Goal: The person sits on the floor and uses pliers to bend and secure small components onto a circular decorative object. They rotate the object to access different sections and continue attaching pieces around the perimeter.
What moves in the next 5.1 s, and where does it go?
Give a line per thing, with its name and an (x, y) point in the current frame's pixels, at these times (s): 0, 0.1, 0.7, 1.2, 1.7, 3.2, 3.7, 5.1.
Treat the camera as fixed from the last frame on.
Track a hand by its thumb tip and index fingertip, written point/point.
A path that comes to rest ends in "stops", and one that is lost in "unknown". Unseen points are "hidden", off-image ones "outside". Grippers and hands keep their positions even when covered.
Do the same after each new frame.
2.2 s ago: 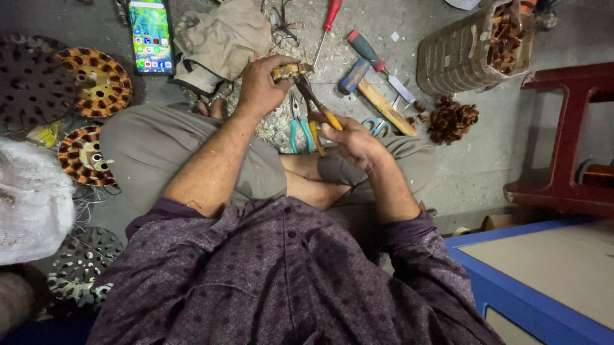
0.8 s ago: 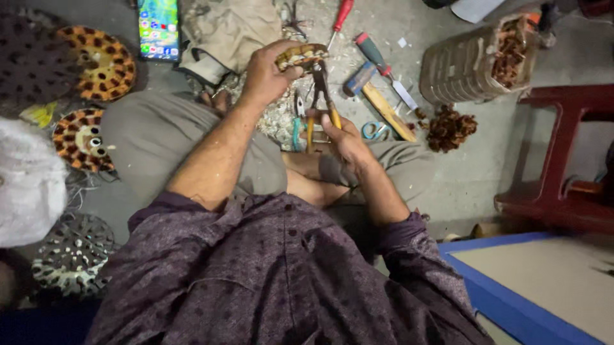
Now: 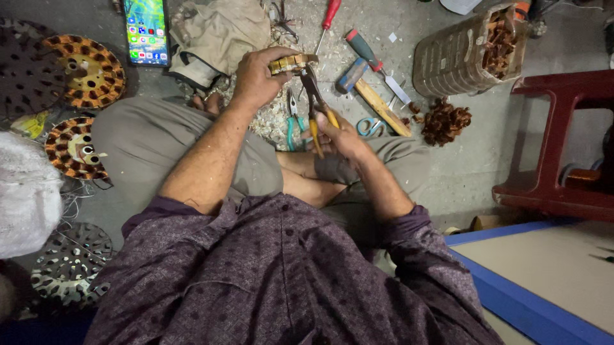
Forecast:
left hand: (293, 77)/(295, 52) (292, 77)/(295, 53) (286, 75)/(289, 52) (287, 75)/(291, 52) (287, 76)/(293, 55) (289, 72)/(285, 47) (290, 75)/(288, 52) (286, 75)/(282, 52)
right hand: (320, 116)/(313, 123) (315, 117)/(309, 131) (316, 114)/(309, 121) (314, 121)/(304, 109) stops

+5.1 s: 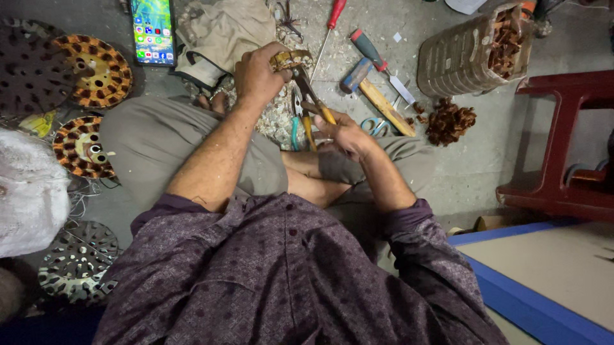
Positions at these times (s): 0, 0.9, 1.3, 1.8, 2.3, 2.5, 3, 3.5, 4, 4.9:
yellow-handled cutting pliers: (311, 103) (314, 104) (321, 110) (314, 111) (321, 112) (321, 110) (318, 104) (315, 107) (319, 109) (316, 105)
left hand: (290, 75)/(286, 52) (289, 76)/(291, 53) (302, 81)/(303, 51) (296, 80)/(294, 54) (299, 84)/(300, 60) (298, 82)/(299, 58) (293, 77)/(288, 50) (293, 82)/(295, 54) (291, 81)/(297, 57) (297, 75)/(293, 49)
right hand: (315, 119)/(308, 108) (313, 113)/(311, 130) (313, 124)/(315, 138) (321, 125)/(304, 120) (325, 122)/(315, 118) (324, 118)/(314, 126) (315, 113)/(317, 124) (319, 119)/(309, 115) (319, 117)/(320, 114) (320, 119)/(312, 123)

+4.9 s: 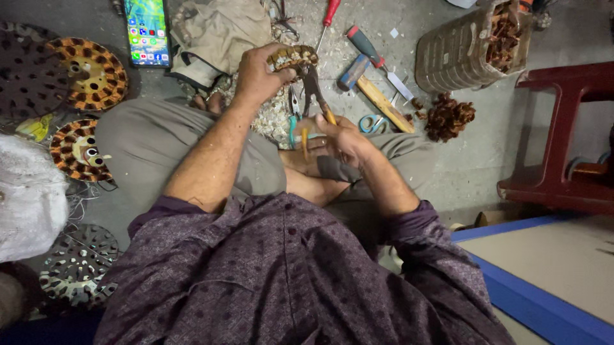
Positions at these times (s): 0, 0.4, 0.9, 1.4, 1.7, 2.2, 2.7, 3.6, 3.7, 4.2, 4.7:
left hand: (294, 73)/(289, 48) (295, 79)/(295, 53) (296, 80)/(296, 56) (293, 76)/(288, 50) (292, 75)/(287, 47) (289, 80)/(293, 57) (300, 70)/(293, 35) (299, 75)/(293, 50) stops

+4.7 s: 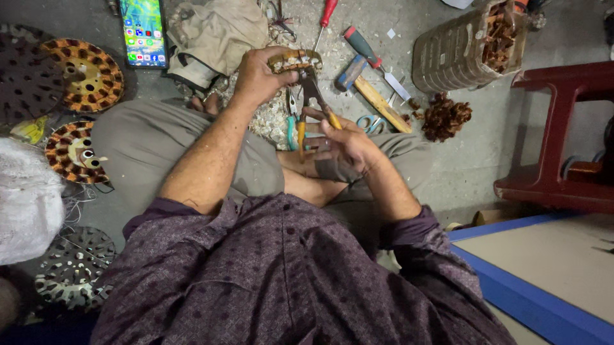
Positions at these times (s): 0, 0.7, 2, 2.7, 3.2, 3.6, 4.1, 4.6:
right hand: (323, 123)/(306, 112) (331, 119)/(315, 123) (324, 120)/(312, 113) (323, 117)/(316, 120) (311, 121)/(313, 139) (323, 124)/(305, 127) (331, 121)/(315, 123) (308, 123)/(314, 138)

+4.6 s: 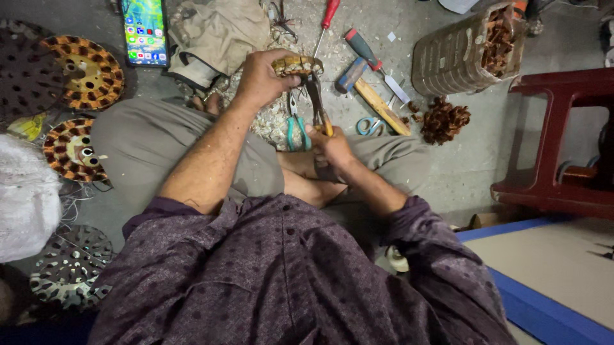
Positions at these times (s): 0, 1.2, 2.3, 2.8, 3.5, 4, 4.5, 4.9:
round motor stator with copper windings: (297, 66) (296, 69) (297, 62) (298, 67) (295, 61) (275, 51) (281, 48) (281, 49)
yellow-handled cutting pliers: (319, 112) (315, 112) (319, 112) (320, 111) (319, 108) (329, 106) (335, 102) (335, 102)
teal-handled needle-nose pliers: (294, 123) (294, 123) (294, 123) (294, 123) (294, 123) (294, 123) (293, 117) (320, 118)
left hand: (300, 81)/(299, 57) (297, 85)/(295, 63) (301, 77)/(292, 52) (302, 82)/(296, 55) (301, 75)/(294, 49) (286, 47)/(252, 23) (260, 28)/(257, 30) (271, 37)/(252, 32)
right hand: (308, 124)/(314, 139) (323, 125)/(312, 117) (322, 123)/(313, 130) (332, 123)/(314, 122) (309, 122)/(316, 140) (325, 121)/(332, 123) (278, 130)/(297, 117) (311, 107)/(312, 121)

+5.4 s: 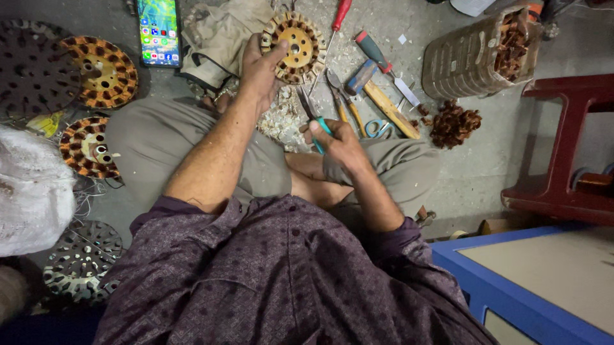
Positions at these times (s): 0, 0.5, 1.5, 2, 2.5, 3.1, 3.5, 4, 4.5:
round motor stator with copper windings: (293, 48) (292, 45) (306, 46) (314, 49) (320, 63) (315, 64) (312, 69) (280, 60) (282, 56)
teal-handled needle-nose pliers: (315, 119) (312, 116) (310, 121) (317, 117) (325, 125) (330, 116) (333, 113) (462, 145) (482, 154)
left hand: (285, 42)/(273, 31) (290, 50)/(274, 35) (300, 47)/(289, 33) (308, 51)/(303, 36) (327, 64)/(313, 39) (325, 73)/(312, 46) (318, 74)/(308, 50) (284, 71)/(270, 42) (285, 65)/(268, 41)
right hand: (312, 125)/(309, 137) (312, 118)/(306, 128) (325, 121)/(311, 140) (325, 112)/(318, 132) (329, 117)/(327, 136) (329, 115)/(322, 127) (347, 115)/(337, 135) (453, 141)/(465, 150) (477, 161)/(484, 162)

